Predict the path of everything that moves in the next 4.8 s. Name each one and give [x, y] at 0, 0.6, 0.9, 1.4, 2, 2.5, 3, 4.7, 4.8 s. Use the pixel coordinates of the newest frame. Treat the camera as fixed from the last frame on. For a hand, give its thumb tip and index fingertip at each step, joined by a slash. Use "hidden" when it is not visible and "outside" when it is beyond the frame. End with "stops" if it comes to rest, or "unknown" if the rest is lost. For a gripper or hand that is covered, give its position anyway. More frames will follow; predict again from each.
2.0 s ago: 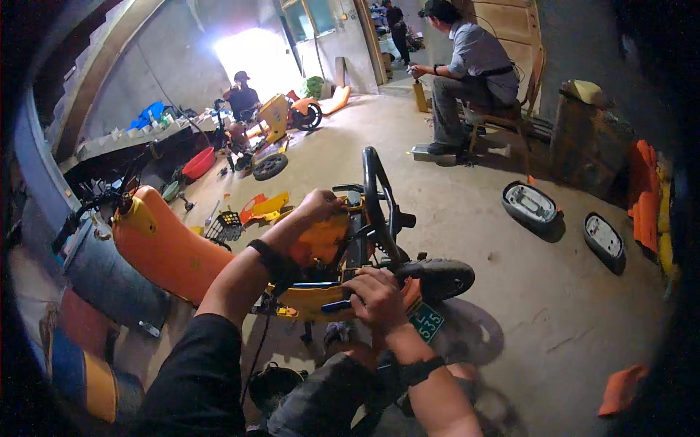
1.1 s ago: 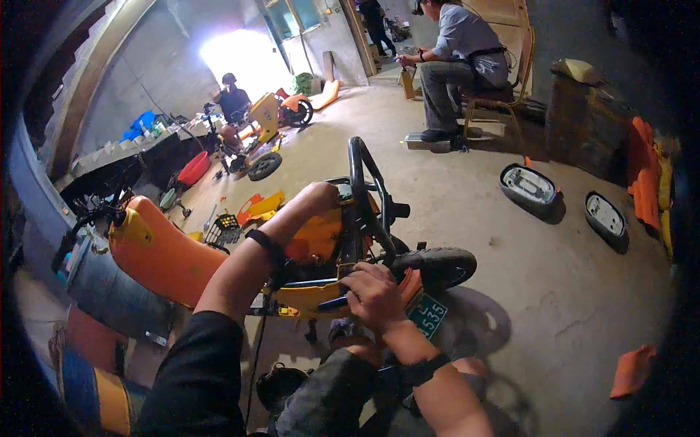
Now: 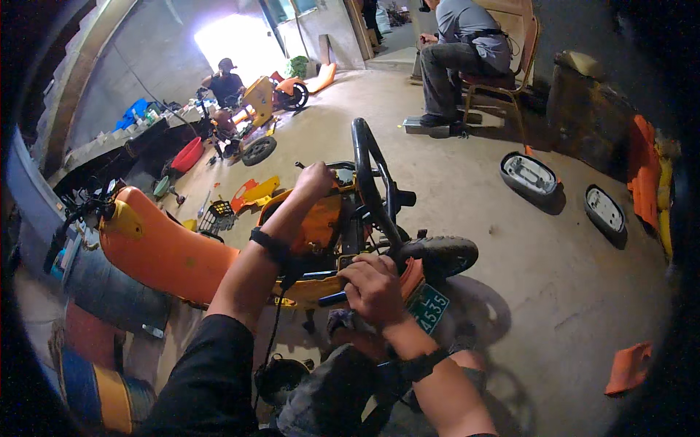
metal wrench: [313, 174] [346, 153] [344, 152] [325, 154] [300, 157] [315, 171] [308, 180] [315, 179] [306, 179]
left hand: [334, 174]/[324, 173] [353, 175]/[347, 153] [352, 169]/[345, 165] [352, 169]/[354, 164] [310, 152]/[318, 147] [300, 155]/[308, 152] [298, 168]/[302, 165] [304, 184]/[313, 173] [299, 185]/[307, 179]

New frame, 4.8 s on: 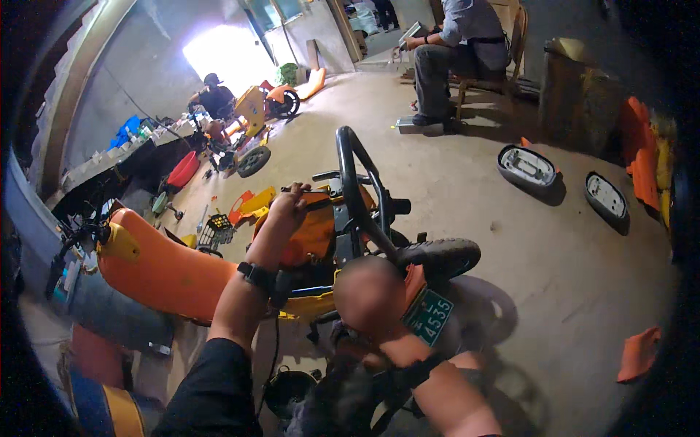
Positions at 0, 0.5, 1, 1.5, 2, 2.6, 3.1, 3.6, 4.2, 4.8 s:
metal wrench: [304, 190] [308, 176] [311, 147] [301, 179] [308, 189] [304, 194] [303, 205] [310, 199] [316, 171] [336, 160]
left hand: [298, 196]/[306, 189] [325, 175]/[317, 180] [313, 161]/[311, 152] [309, 175]/[309, 172] [307, 183]/[313, 184] [309, 190]/[314, 191] [296, 203]/[305, 202] [311, 191]/[315, 199] [327, 170]/[321, 181] [344, 167]/[337, 169]

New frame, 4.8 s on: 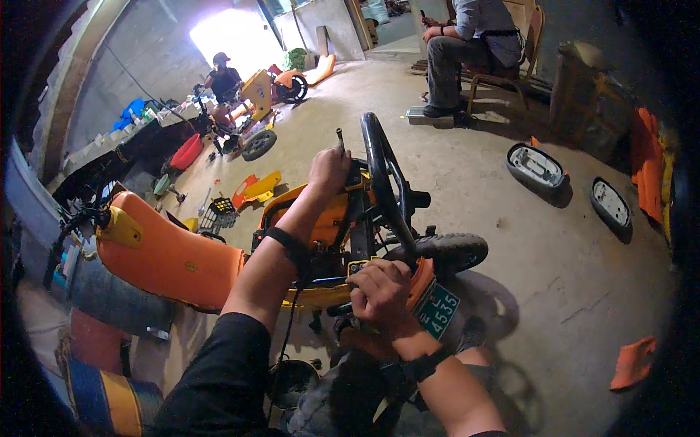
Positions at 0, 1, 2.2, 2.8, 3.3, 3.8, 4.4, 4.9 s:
metal wrench: [341, 147] hidden [361, 169] [330, 144] [307, 175] [312, 194] [322, 189] [315, 195]
left hand: [349, 154]/[342, 156] [371, 175]/[360, 150] [370, 179]/[371, 157] [341, 144]/[339, 138] [309, 166]/[314, 162] [317, 183]/[318, 189] [320, 182]/[326, 189] [308, 197]/[307, 200]
right hand: [359, 287]/[354, 280] [356, 291]/[351, 284] [356, 292]/[354, 283] [360, 287]/[356, 284] [359, 287]/[356, 282] [358, 284]/[355, 281] [347, 288]/[344, 278] [318, 293]/[327, 286]

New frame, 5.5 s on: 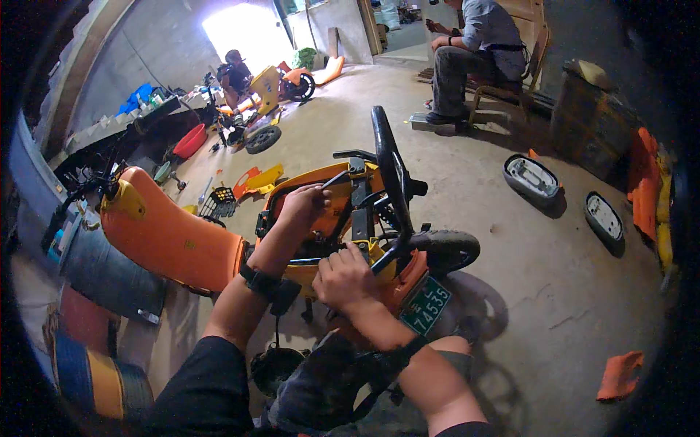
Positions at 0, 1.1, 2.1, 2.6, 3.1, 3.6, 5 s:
left hand: [319, 186]/[324, 184] [342, 186]/[339, 171] [339, 191]/[339, 165] [338, 189]/[340, 165] [337, 187]/[343, 161] [338, 189]/[341, 165] [334, 174]/[322, 167]
right hand: [321, 272]/[328, 267] [320, 271]/[328, 266] [320, 269]/[327, 266] [318, 277]/[328, 264] [319, 277]/[330, 264] [322, 278]/[329, 265] [321, 286]/[328, 272]

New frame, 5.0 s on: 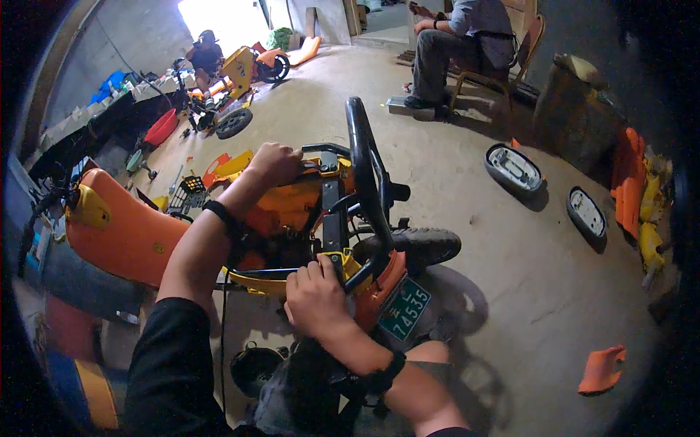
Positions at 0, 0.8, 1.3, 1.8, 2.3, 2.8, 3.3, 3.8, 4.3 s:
metal wrench: [307, 172] [306, 169] [299, 158] [294, 137] [314, 175] [310, 173] [313, 172] [316, 171] [319, 170]
left hand: [303, 167]/[290, 160] [304, 171]/[299, 162] [295, 166]/[293, 157] [286, 151]/[286, 150] [314, 174]/[310, 191] [315, 181]/[308, 190] [314, 183]/[307, 179] [310, 182]/[308, 176] [309, 176]/[308, 171]

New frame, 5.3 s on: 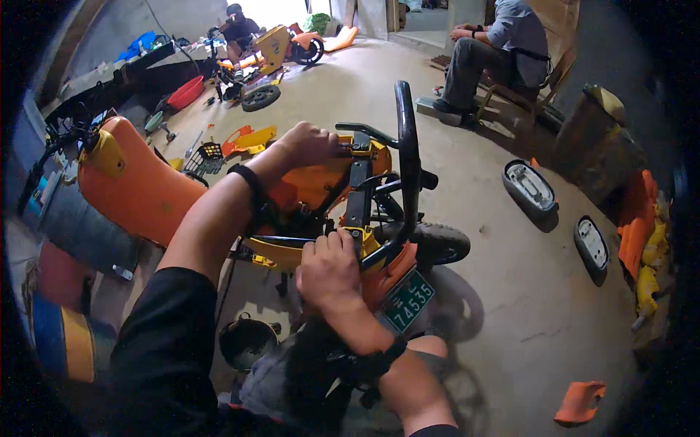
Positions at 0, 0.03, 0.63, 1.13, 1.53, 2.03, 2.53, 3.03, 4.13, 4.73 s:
metal wrench: [339, 146] [340, 146] hidden hidden hidden [362, 151] [350, 149] [334, 109] [348, 129] hidden
left hand: [333, 148]/[326, 142] [334, 149]/[326, 142] [334, 127]/[324, 122] [345, 158]/[361, 138] [343, 162]/[362, 146] [341, 163]/[361, 147] [344, 151]/[355, 148] [325, 122]/[344, 107] [361, 134]/[348, 136] [350, 145]/[351, 143]

